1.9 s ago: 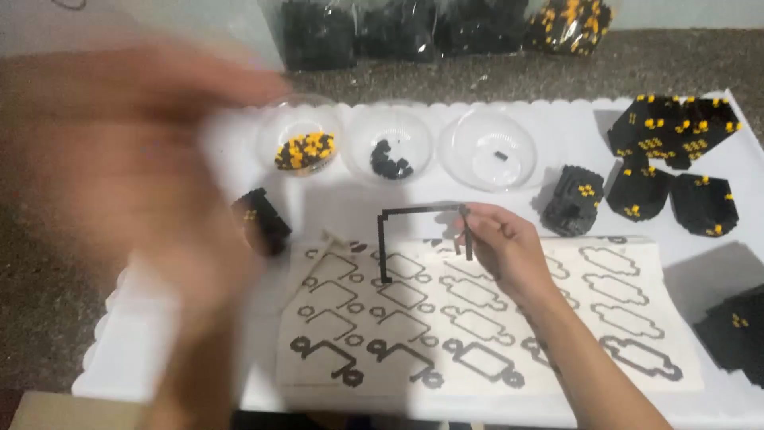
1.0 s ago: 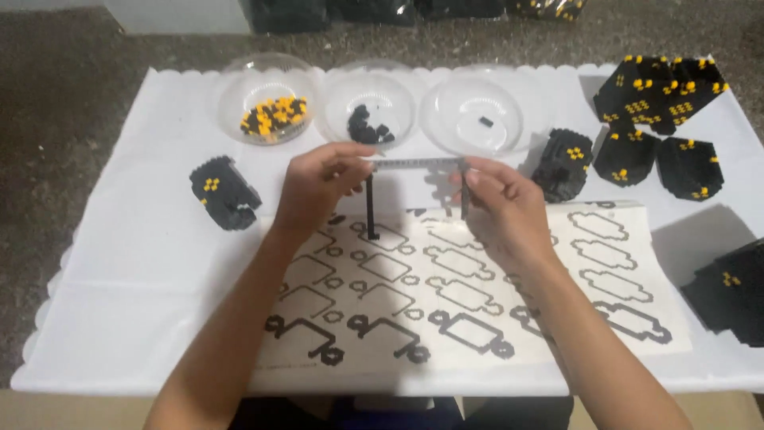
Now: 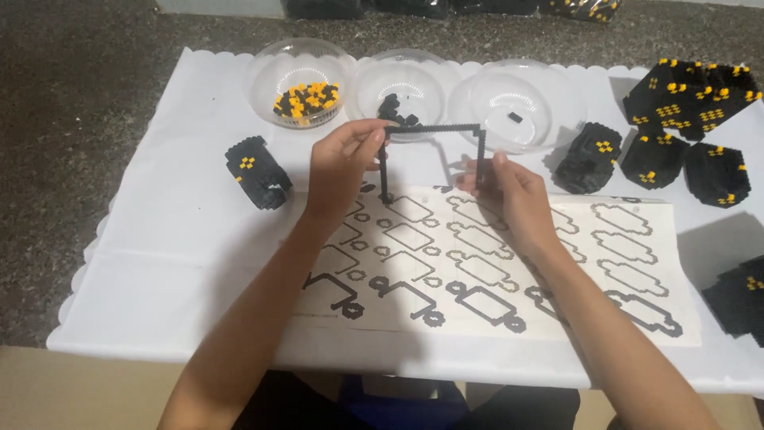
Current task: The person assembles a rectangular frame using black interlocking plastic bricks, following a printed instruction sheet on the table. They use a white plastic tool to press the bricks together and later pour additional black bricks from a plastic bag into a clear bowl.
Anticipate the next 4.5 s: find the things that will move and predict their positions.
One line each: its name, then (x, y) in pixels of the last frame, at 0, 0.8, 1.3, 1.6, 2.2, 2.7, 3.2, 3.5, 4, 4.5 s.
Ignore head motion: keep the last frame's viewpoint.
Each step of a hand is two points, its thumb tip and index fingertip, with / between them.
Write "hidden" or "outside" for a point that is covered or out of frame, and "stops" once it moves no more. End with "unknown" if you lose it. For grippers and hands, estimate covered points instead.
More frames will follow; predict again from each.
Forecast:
black U-shaped brick frame: (434, 128) (430, 133) (423, 138) (427, 135) (472, 102) (484, 107) (487, 105) (489, 103) (478, 104) (456, 116)
left hand: (381, 131)/(387, 126) (383, 134)/(383, 125) (373, 136)/(374, 121) (365, 145)/(370, 122) (337, 175)/(343, 160) (317, 172)/(341, 154) (322, 172)/(341, 157) (330, 181)/(346, 160) (330, 184)/(354, 171) (369, 151)/(384, 144)
right hand: (495, 156)/(464, 169) (479, 172)/(476, 163) (468, 187)/(472, 170) (470, 187)/(473, 174) (477, 183)/(496, 160) (474, 184)/(499, 162) (479, 181)/(500, 157) (485, 175)/(502, 153) (485, 176)/(497, 148) (478, 182)/(482, 145)

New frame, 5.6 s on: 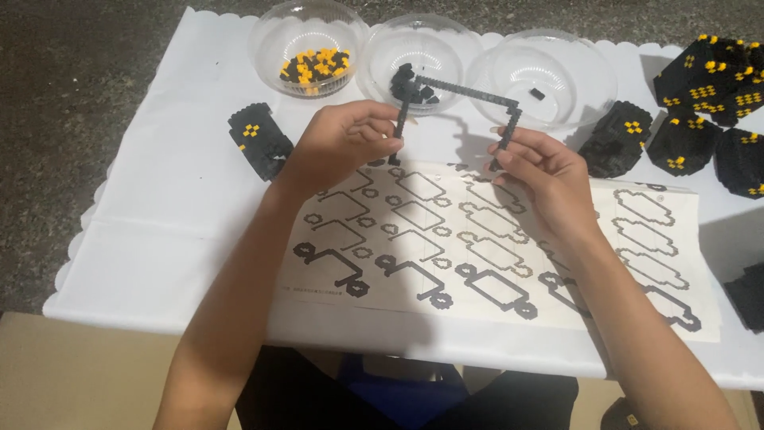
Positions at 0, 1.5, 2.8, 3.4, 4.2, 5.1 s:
black U-shaped brick frame: (464, 91) (467, 122) stops
left hand: (397, 145)/(400, 119) (419, 144)/(419, 113) (416, 140)/(416, 115) (412, 142)/(413, 129) (411, 142)/(409, 130) (418, 140)/(411, 129)
right hand: (505, 159)/(501, 134) (509, 145)/(501, 135) (513, 145)/(519, 118) (514, 147)/(516, 124) stops

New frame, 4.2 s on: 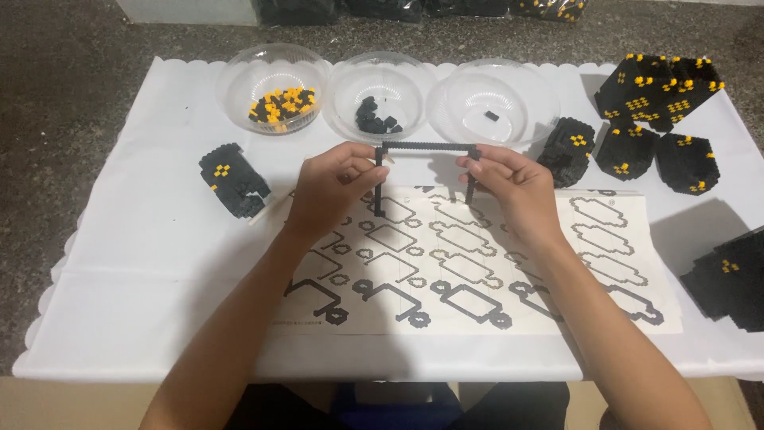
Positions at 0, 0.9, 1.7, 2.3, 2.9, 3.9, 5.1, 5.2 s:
black U-shaped brick frame: (427, 146) (429, 145) (427, 148) (429, 157) (471, 124) (419, 160) stops
left hand: (379, 169)/(376, 158) (384, 167)/(377, 157) (379, 160)/(378, 159) (384, 166)/(383, 166) (342, 136)/(355, 138) (373, 157)/(371, 139) stops
right hand: (472, 166)/(472, 150) (472, 165)/(472, 147) (477, 159)/(469, 150) (476, 161)/(473, 156) (517, 139)/(516, 130) (473, 167)/(469, 153) stops

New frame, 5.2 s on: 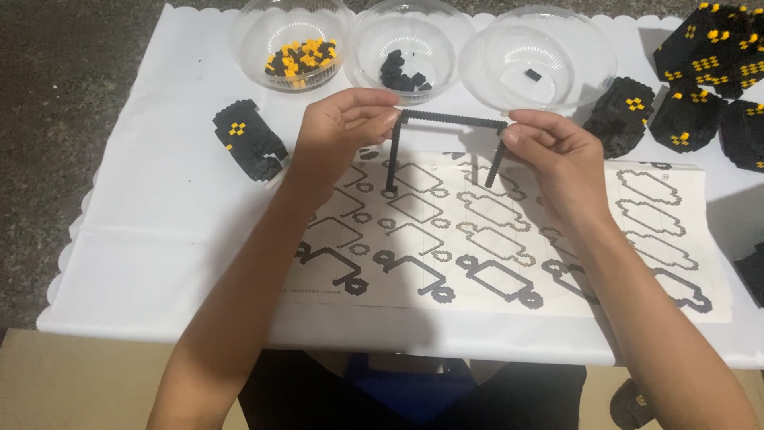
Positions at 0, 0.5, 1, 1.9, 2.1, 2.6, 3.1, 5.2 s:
black U-shaped brick frame: (451, 118) (458, 119) (449, 115) (459, 173) (449, 172) (442, 170) (447, 170) (403, 75)
left hand: (399, 114)/(393, 97) (405, 125)/(399, 99) (396, 117)/(388, 95) (413, 180)/(409, 163) (403, 185)/(400, 159) (396, 178)/(397, 158) (398, 176)/(399, 161) (334, 89)/(335, 63)
right hand: (508, 137)/(512, 117) (515, 133)/(522, 110) (516, 130)/(519, 108) (519, 133)/(506, 144) (501, 155)/(491, 146) (689, 164)/(707, 144) outside (705, 147)/(702, 128)

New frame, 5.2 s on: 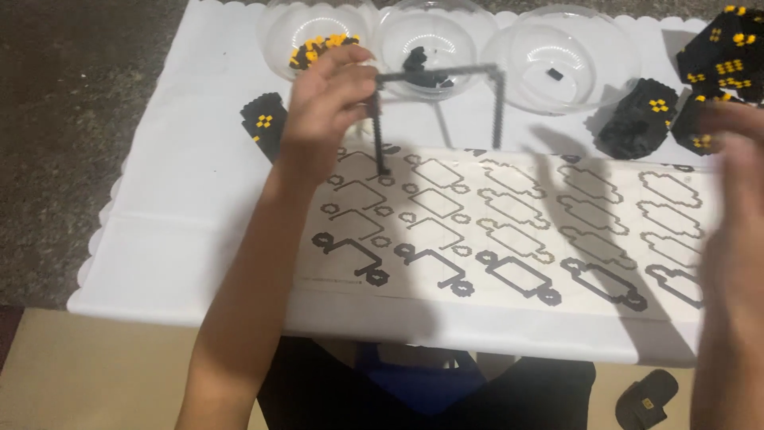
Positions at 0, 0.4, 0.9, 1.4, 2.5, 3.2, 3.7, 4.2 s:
black U-shaped brick frame: (436, 73) (451, 98) (477, 107) (489, 95) (430, 58) (415, 77) (448, 119) (462, 113)
left hand: (369, 86)/(369, 61) (388, 102)/(392, 80) (369, 89)/(368, 73) (352, 79)/(355, 70) (373, 76)/(380, 71) (361, 79)/(368, 83) (399, 112)/(405, 123) (414, 125)/(417, 116)
right hand: (737, 151)/(735, 131) (521, 113)/(505, 114) (529, 122)/(521, 125) (548, 115)/(542, 119) (535, 117)/(522, 112) (498, 141)/(486, 146) (497, 140)/(483, 143) (516, 129)/(503, 137)

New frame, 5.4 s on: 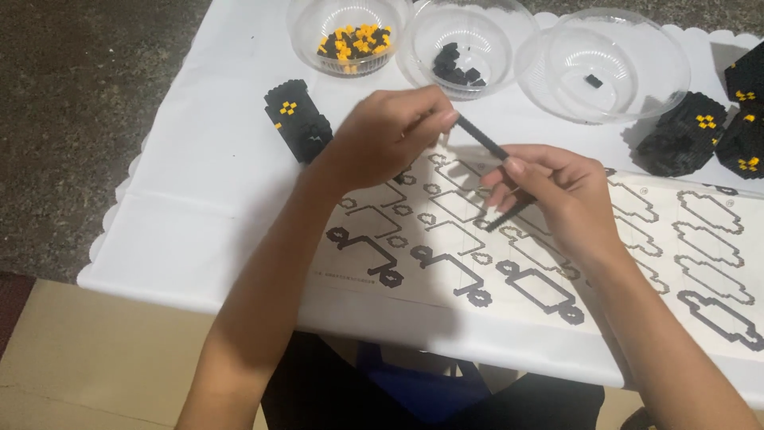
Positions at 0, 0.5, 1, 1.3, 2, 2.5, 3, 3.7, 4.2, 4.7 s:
black U-shaped brick frame: (482, 139) (466, 84) (472, 76) (475, 73) (483, 74) (482, 74) (482, 75) (473, 69) (424, 25) (458, 62)
left hand: (450, 116)/(436, 138) (409, 63)/(410, 92) (400, 67)/(398, 104) (399, 71)/(395, 112) (410, 74)/(417, 105) (411, 76)/(417, 104) (417, 72)/(421, 97) (400, 68)/(411, 93) (344, 28)/(367, 40) (386, 52)/(400, 71)
right hand: (506, 165)/(489, 155) (527, 152)/(518, 132) (511, 163)/(506, 155) (522, 157)/(511, 145) (539, 147)/(517, 146) (540, 147)/(517, 143) (549, 144)/(518, 139) (535, 151)/(514, 146) (498, 173)/(482, 164) (501, 171)/(487, 162)

